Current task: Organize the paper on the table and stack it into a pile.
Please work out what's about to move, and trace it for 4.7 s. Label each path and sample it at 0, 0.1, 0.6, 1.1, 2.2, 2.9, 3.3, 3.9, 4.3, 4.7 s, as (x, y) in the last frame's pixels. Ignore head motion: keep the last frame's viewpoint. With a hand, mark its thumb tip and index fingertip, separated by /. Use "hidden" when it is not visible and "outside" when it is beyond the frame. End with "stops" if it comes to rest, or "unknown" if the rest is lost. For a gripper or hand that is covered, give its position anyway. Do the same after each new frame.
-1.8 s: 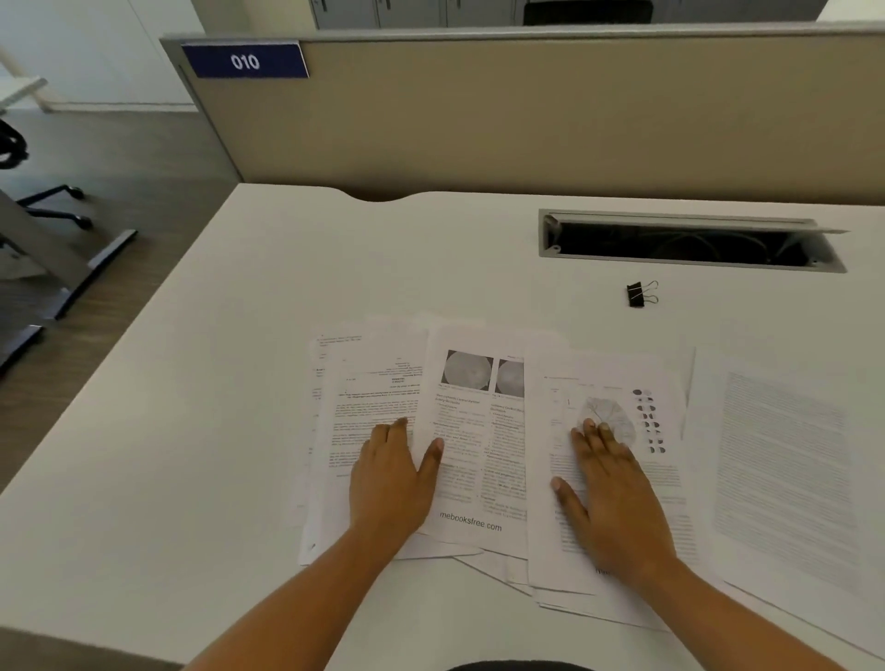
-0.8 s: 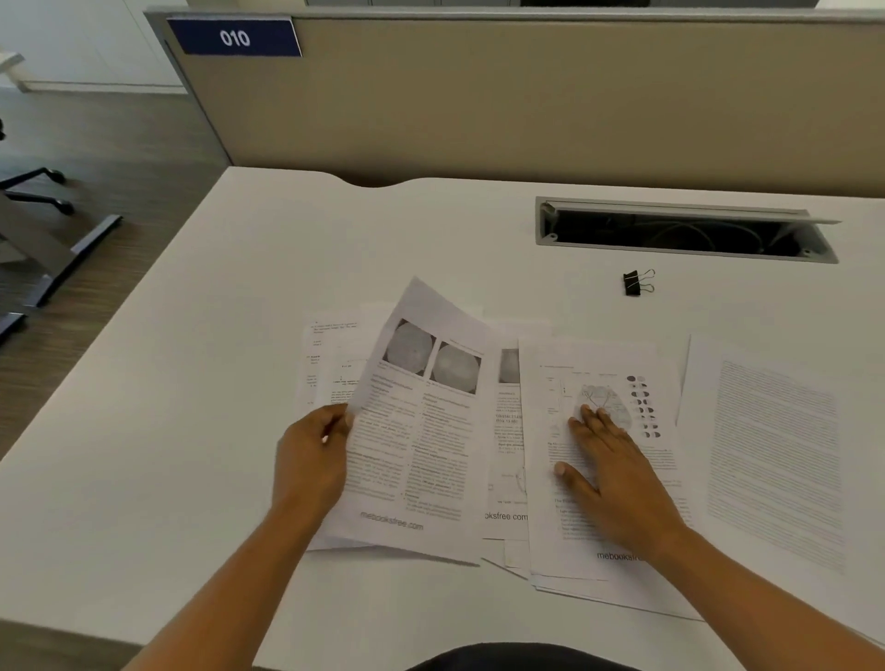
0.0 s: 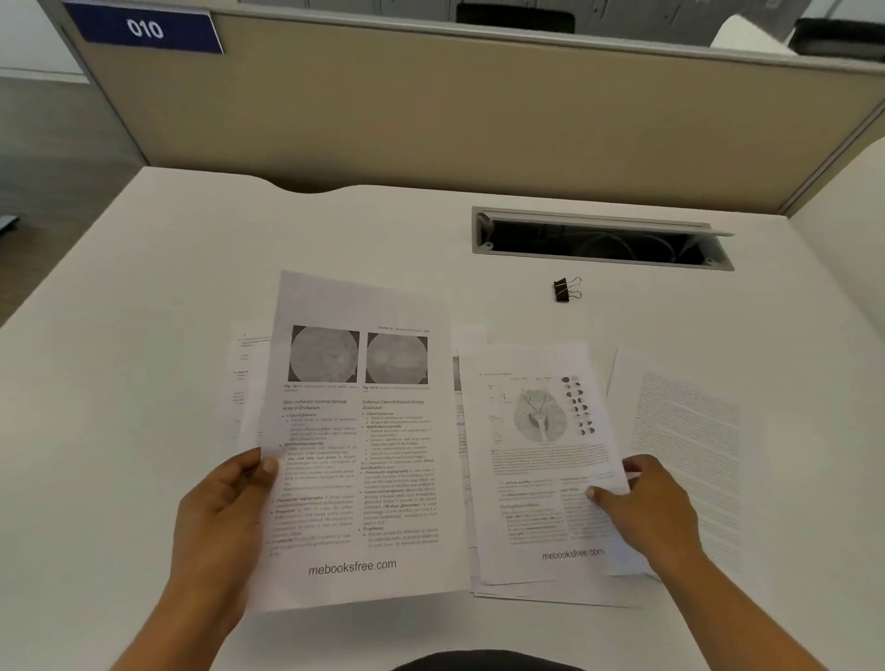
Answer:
sheet with two round retina photos: (359, 445) (361, 443) (385, 436) hidden hidden hidden hidden hidden hidden hidden
sheet with brain diagram: (545, 457) (557, 450) (554, 417) (477, 436) (450, 434) (443, 429) (437, 425) hidden hidden hidden
sheet with dense single-column text: (684, 450) (684, 450) (684, 450) (684, 450) (684, 469) (685, 441) (619, 382) (485, 424) (491, 439) (516, 428)
left hand: (272, 463)/(288, 453) (275, 460)/(291, 449) (311, 455)/(325, 442) (375, 454)/(391, 446) (360, 440)/(378, 427) (356, 438)/(374, 426) (359, 440)/(377, 428) (385, 441)/(403, 425) (375, 427)/(409, 433) (291, 474)/(229, 481)
right hand: (585, 487)/(612, 471) (601, 475)/(606, 477) (613, 451)/(598, 437) (522, 474)/(517, 452) (682, 545)/(760, 561) (759, 501)/(751, 495) (696, 464)/(671, 451) (558, 463)/(566, 437) (551, 463)/(543, 453) (565, 460)/(570, 456)

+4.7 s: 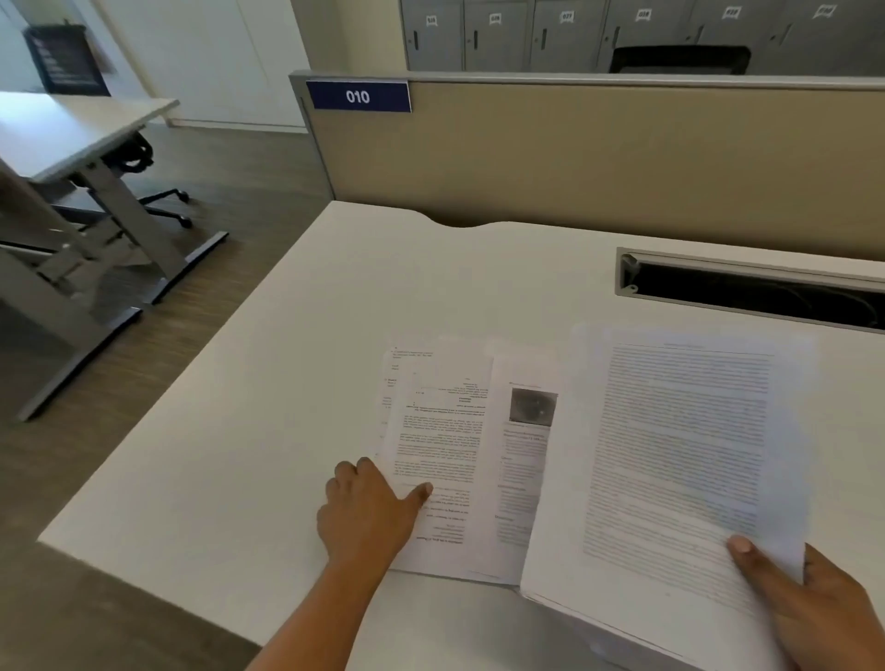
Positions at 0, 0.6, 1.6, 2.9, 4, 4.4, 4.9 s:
sheet with printed passage and questions: (437, 457) (435, 458) (385, 413) (610, 480) (650, 484) (655, 488) (656, 500)
sheet with boxed question table: hidden hidden (480, 414) (480, 414) (459, 454) (459, 444) (377, 389)
left hand: (428, 481)/(375, 474) (443, 502)/(379, 478) (304, 419)/(315, 417) (527, 456)/(535, 442) (459, 502)/(409, 462) (425, 435)/(431, 457) (295, 397)/(313, 395)
right hand: (726, 536)/(729, 533) (702, 515)/(714, 528) (715, 542)/(715, 532) (714, 503)/(674, 500) (720, 528)/(711, 528) (725, 528)/(714, 525) (734, 543)/(718, 537)

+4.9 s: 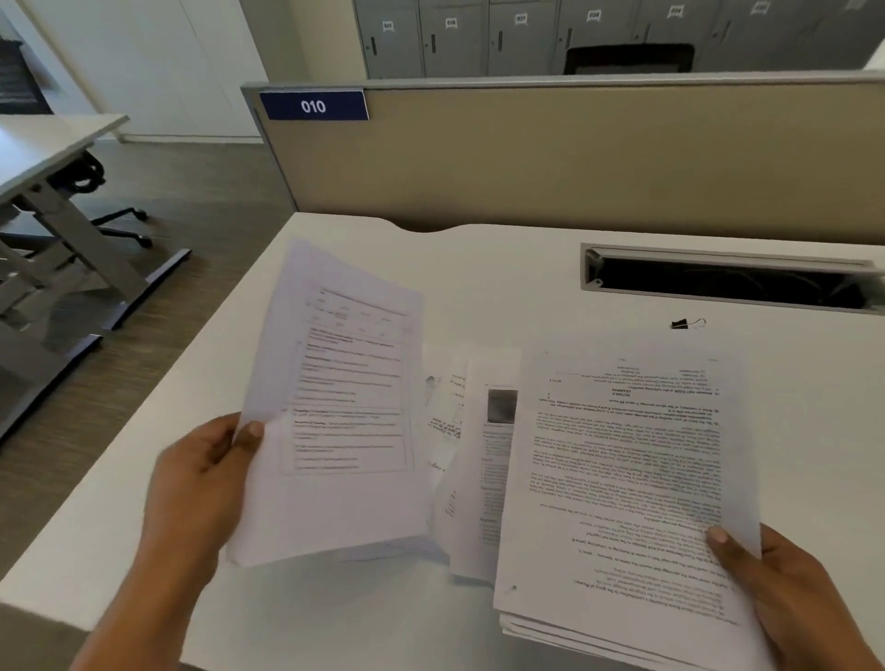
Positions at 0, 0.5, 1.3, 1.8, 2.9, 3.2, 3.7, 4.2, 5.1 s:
sheet with printed passage and questions: (629, 491) (670, 436) hidden hidden hidden hidden hidden hidden hidden
sheet with boxed question table: (343, 408) (521, 427) (591, 480) (584, 486) (517, 468) (499, 465) (510, 450) hidden hidden
sheet with eye illustrations: hidden hidden hidden hidden (667, 516) (721, 491) (870, 402) (583, 451) (587, 460)
sheet with dark retina photos: (485, 463) hidden hidden hidden hidden (628, 471) (604, 430) hidden hidden
left hand: (260, 422)/(279, 418) (401, 435)/(422, 427) (485, 461)/(502, 456) (474, 460)/(492, 449) (414, 468)/(428, 456) (399, 465)/(412, 453) (414, 455)/(428, 441) (480, 458)/(497, 444) (489, 457)/(504, 438)
right hand: (704, 527)/(690, 521) (666, 518)/(650, 510) (661, 520)/(640, 505) (684, 543)/(642, 490) (733, 562)/(738, 569) (832, 558)/(832, 552) outside (690, 503)/(696, 503) (679, 499)/(658, 484)

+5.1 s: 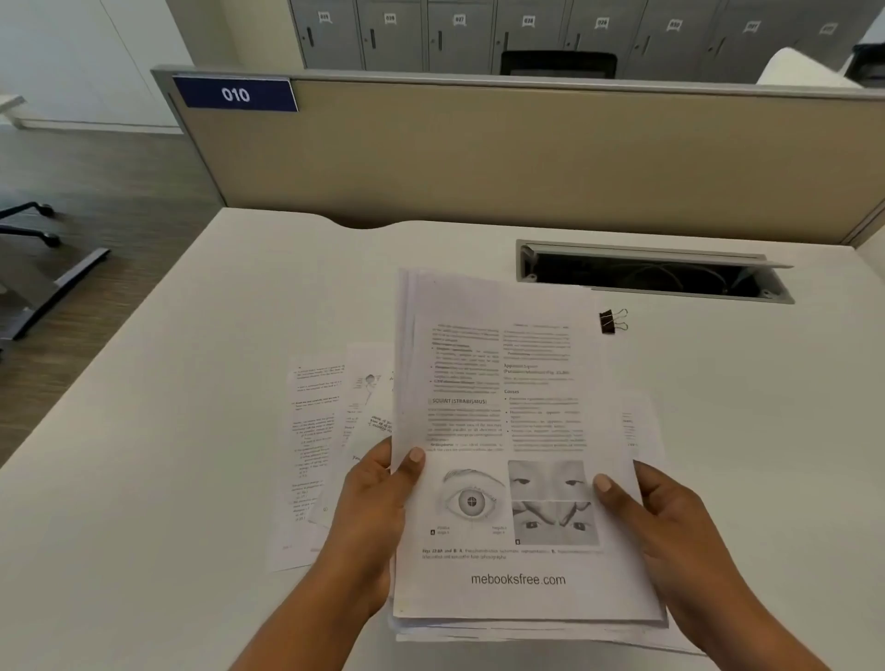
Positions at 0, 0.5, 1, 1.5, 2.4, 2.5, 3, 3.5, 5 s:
sheet with eye illustrations: (514, 445) (451, 444) (455, 445) (446, 438) (453, 439) (457, 440) hidden hidden hidden
sheet with two anatomical cross-sections: (639, 432) (639, 432) (633, 505) (678, 454) (706, 394) (665, 391) (514, 426) (525, 446) (564, 466)
sheet of handwritten notes: (366, 436) (366, 436) (366, 436) (366, 436) (366, 436) (366, 436) (366, 436) (366, 436) (376, 477)
sheet with dark retina photos: hidden hidden hidden (576, 443) (568, 444) hidden hidden hidden (433, 456)
left hand: (421, 450)/(436, 430) (375, 455)/(388, 434) (371, 458)/(385, 436) (365, 451)/(379, 431) (373, 448)/(386, 427) (380, 446)/(395, 424) (424, 438)/(441, 424) (431, 431)/(450, 426) (367, 458)/(370, 472)
right hand: (597, 476)/(579, 464) (624, 531)/(686, 524) (662, 531)/(683, 531) (742, 503)/(729, 509) (761, 455)/(751, 447) (719, 462)/(716, 457) (581, 465)/(603, 462) (580, 479)/(579, 460) (644, 484)/(640, 482)

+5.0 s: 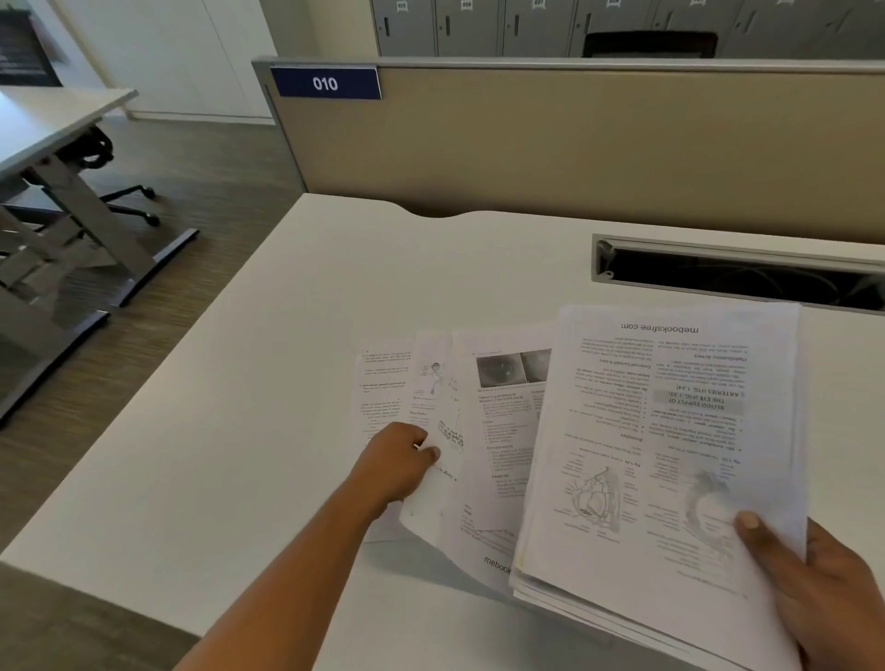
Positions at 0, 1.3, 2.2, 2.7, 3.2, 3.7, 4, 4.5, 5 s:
sheet of handwritten notes: (442, 463) (634, 439) (607, 455) (631, 459) (634, 473) (633, 481) (645, 487) (654, 481) (645, 467)
sheet with pupil reflex diagram: (431, 387) (431, 387) (431, 387) (430, 426) (422, 438) (433, 436) (435, 437) (389, 413) (464, 398)
left hand: (434, 444)/(435, 458) (503, 436)/(523, 434) (521, 448)/(524, 431) (428, 436)/(402, 446) (396, 478)/(346, 472) (453, 467)/(405, 444) (443, 466)/(427, 468) (327, 418)/(343, 416) (380, 428)/(398, 419)
right hand: (738, 506)/(734, 504) (712, 520)/(705, 514) (721, 464)/(661, 463) (709, 491)/(693, 485) (729, 514)/(698, 509) (709, 504)/(693, 513) (710, 525)/(706, 530) (734, 521)/(722, 521) (685, 496)/(665, 485)

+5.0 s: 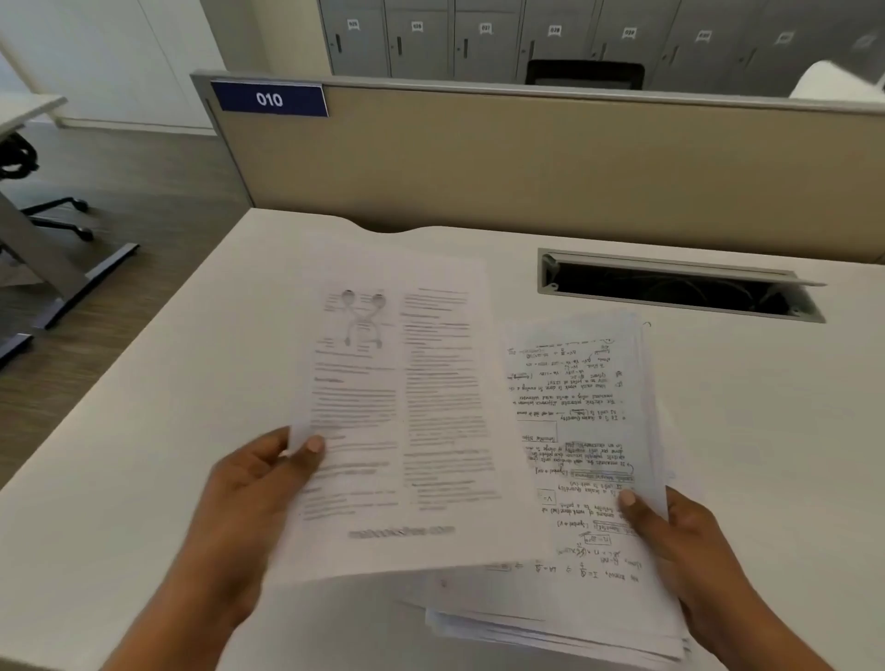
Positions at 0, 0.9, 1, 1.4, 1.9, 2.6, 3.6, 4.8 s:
sheet with pupil reflex diagram: (401, 415) (507, 455) (513, 461) (531, 457) (526, 477) (544, 482) (555, 473) hidden
sheet with sparse exam questions: (325, 434) (325, 434) (325, 434) (325, 434) (363, 455) (374, 456) (254, 363) (547, 458)
left hand: (323, 449)/(343, 438) (453, 452)/(461, 438) (456, 452)/(460, 440) (427, 433)/(410, 423) (380, 490)/(306, 477) (384, 484)/(332, 451) (175, 401)/(185, 398) (471, 449)/(483, 441)
right hand: (620, 495)/(604, 487) (606, 470)/(574, 470) (625, 460)/(582, 463) (616, 488)/(600, 483) (643, 513)/(618, 497) (635, 502)/(633, 511) (633, 501)/(621, 494) (656, 467)/(610, 488)

